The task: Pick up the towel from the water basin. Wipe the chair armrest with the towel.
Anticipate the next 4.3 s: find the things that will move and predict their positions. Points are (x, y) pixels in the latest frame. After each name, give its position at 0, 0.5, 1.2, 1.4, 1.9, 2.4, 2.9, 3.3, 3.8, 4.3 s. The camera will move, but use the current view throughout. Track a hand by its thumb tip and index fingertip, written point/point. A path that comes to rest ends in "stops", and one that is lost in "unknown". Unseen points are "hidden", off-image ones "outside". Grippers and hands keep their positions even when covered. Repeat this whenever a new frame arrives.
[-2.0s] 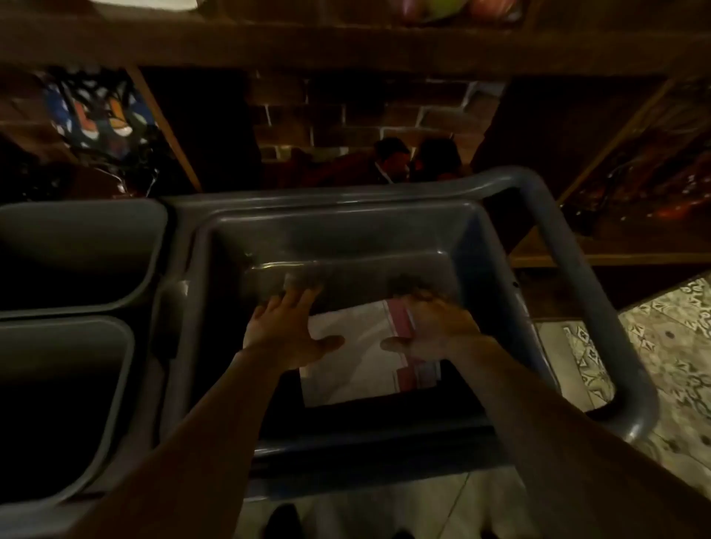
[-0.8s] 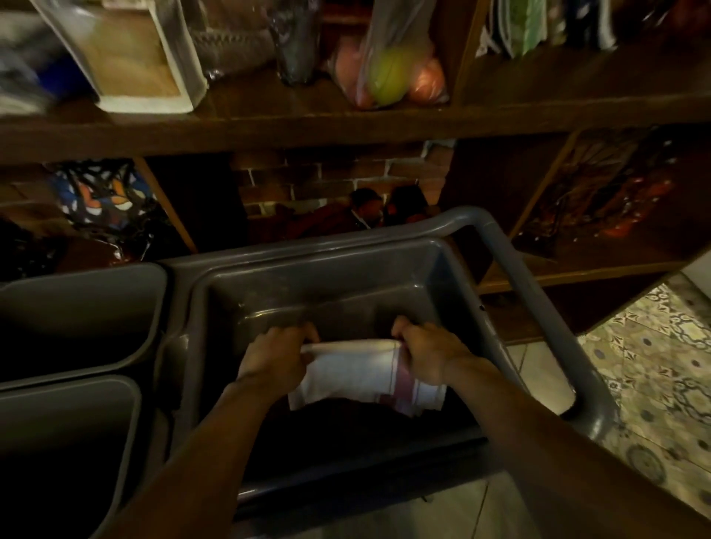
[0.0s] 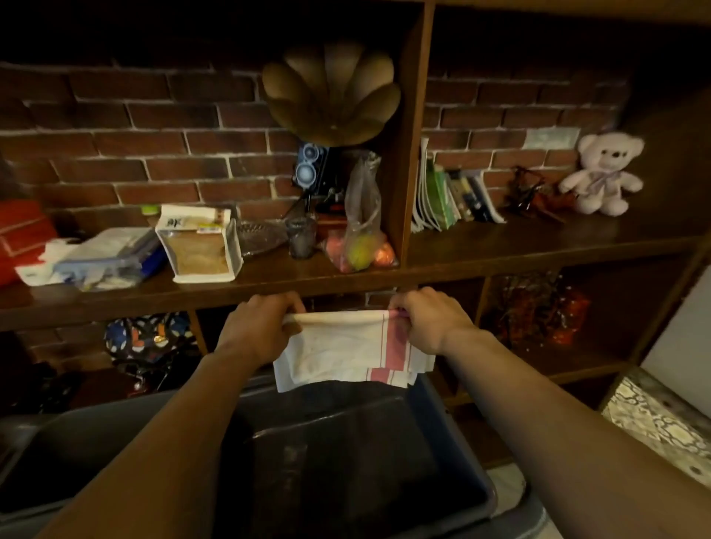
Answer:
white towel with a pink stripe: (351, 349) (411, 329) outside outside outside outside outside outside outside outside
left hand: (299, 325)/(305, 314) (364, 293)/(370, 285) outside outside outside outside outside outside outside outside
right hand: (401, 325)/(388, 319) (472, 308)/(459, 301) outside outside outside outside outside outside outside outside

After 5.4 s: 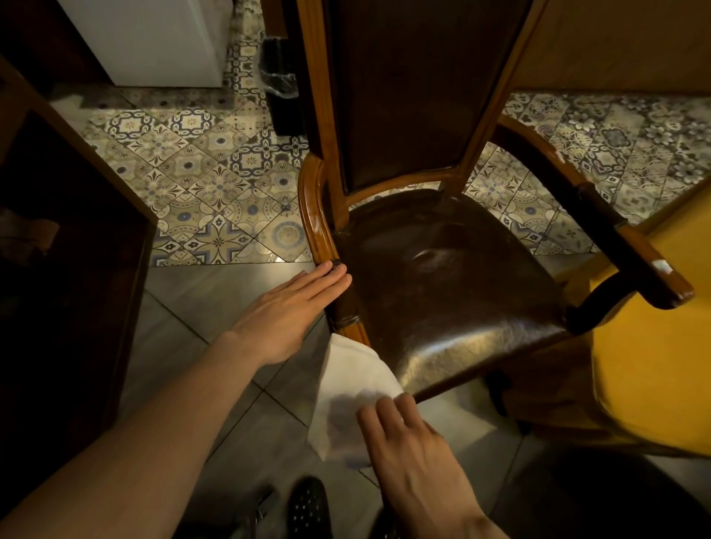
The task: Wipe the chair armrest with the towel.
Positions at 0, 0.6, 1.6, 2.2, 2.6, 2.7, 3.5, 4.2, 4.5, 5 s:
white towel with a pink stripe: (353, 398) (353, 408) (421, 306) (336, 187) (315, 232) (313, 232) (303, 186) (319, 233) (363, 231) (530, 205)
left hand: (292, 316)/(347, 269) (292, 318)/(349, 271) (324, 324)/(348, 266) (383, 297)/(340, 270) (381, 299)/(341, 276) (381, 298)/(340, 276) (379, 297)/(336, 269) (379, 300)/(339, 271) (379, 303)/(341, 268) (427, 244)/(396, 206)
right hand: (364, 489)/(365, 424) (363, 441)/(344, 379) (439, 295)/(416, 261) (360, 208)/(334, 186) (348, 243)/(307, 228) (348, 245)/(305, 228) (331, 198)/(290, 176) (346, 253)/(308, 230) (381, 251)/(357, 218) (551, 191)/(526, 164)

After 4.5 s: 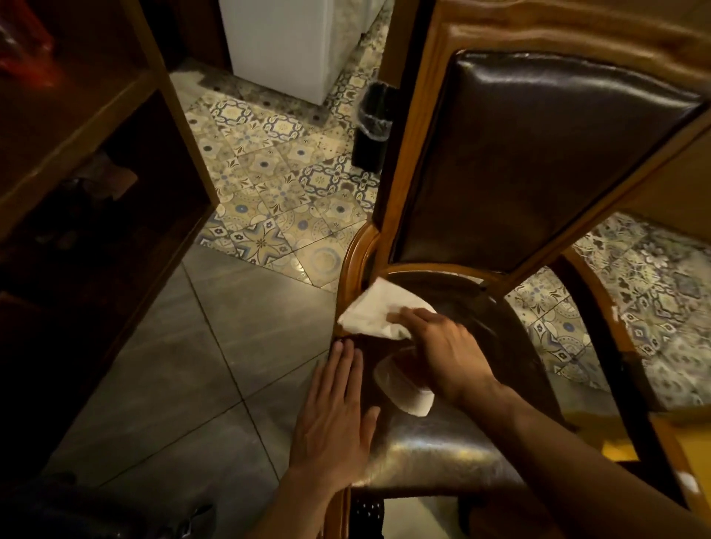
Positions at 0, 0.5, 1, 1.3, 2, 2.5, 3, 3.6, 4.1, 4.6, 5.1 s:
white towel with a pink stripe: (391, 327) (563, 390) outside outside (641, 321) (658, 350) (647, 337) (652, 337) outside outside outside
left hand: (379, 402)/(357, 350) (446, 374)/(431, 319) (635, 353)/(629, 303) (640, 320)/(660, 273) (576, 297)/(620, 263) (564, 292)/(625, 262) (564, 292)/(623, 265) (560, 290)/(624, 264) (569, 293)/(632, 264) (637, 418)/(705, 400) (624, 413)/(696, 402)
right hand: (400, 354)/(390, 311) (590, 384)/(574, 347) outside outside (622, 335)/(624, 296) (625, 355)/(632, 329) (614, 327)/(621, 297) (628, 339)/(631, 309) outside (710, 471)/outside (679, 496)/outside

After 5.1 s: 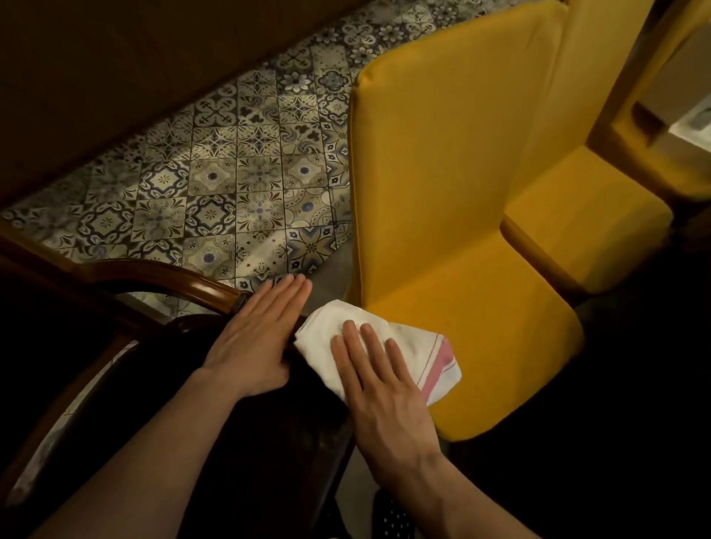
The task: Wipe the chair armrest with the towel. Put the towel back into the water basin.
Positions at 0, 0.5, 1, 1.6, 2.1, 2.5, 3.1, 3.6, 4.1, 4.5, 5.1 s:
white towel with a pink stripe: (378, 351) (390, 364) (386, 359) (486, 446) (496, 462) (617, 471) outside hidden hidden hidden hidden
left hand: (284, 358)/(306, 279) (316, 361)/(309, 277) (331, 352)/(309, 275) (330, 353)/(310, 277) (398, 407)/(400, 301) (538, 357)/(573, 347) (611, 44)/outside unknown
right hand: (352, 395)/(341, 330) (377, 403)/(364, 339) (393, 453)/(381, 372) (490, 465)/(476, 419) (507, 494)/(494, 423) (605, 429)/(585, 370) unknown

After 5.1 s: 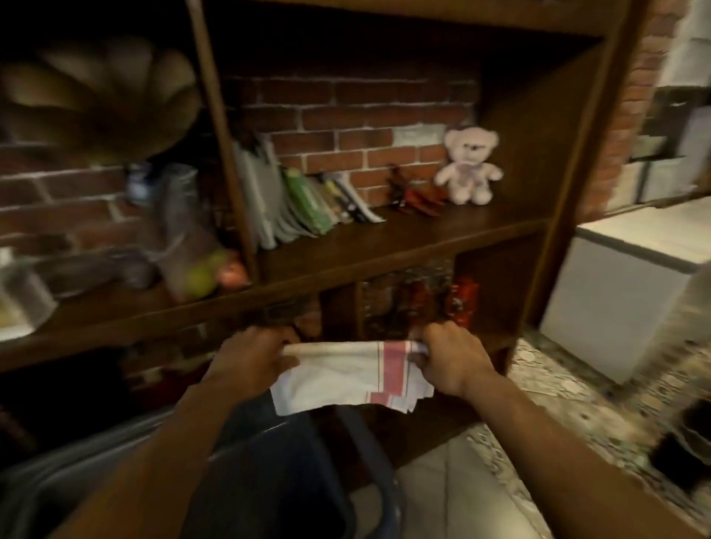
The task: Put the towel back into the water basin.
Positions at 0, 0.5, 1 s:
white towel with a pink stripe: (350, 376) (198, 446) (144, 477)
left hand: (297, 358)/(301, 346) (119, 456)/(128, 435) (75, 512)/(88, 488)
right hand: (409, 350)/(406, 341) (257, 397)/(253, 395) (194, 457)/(192, 444)

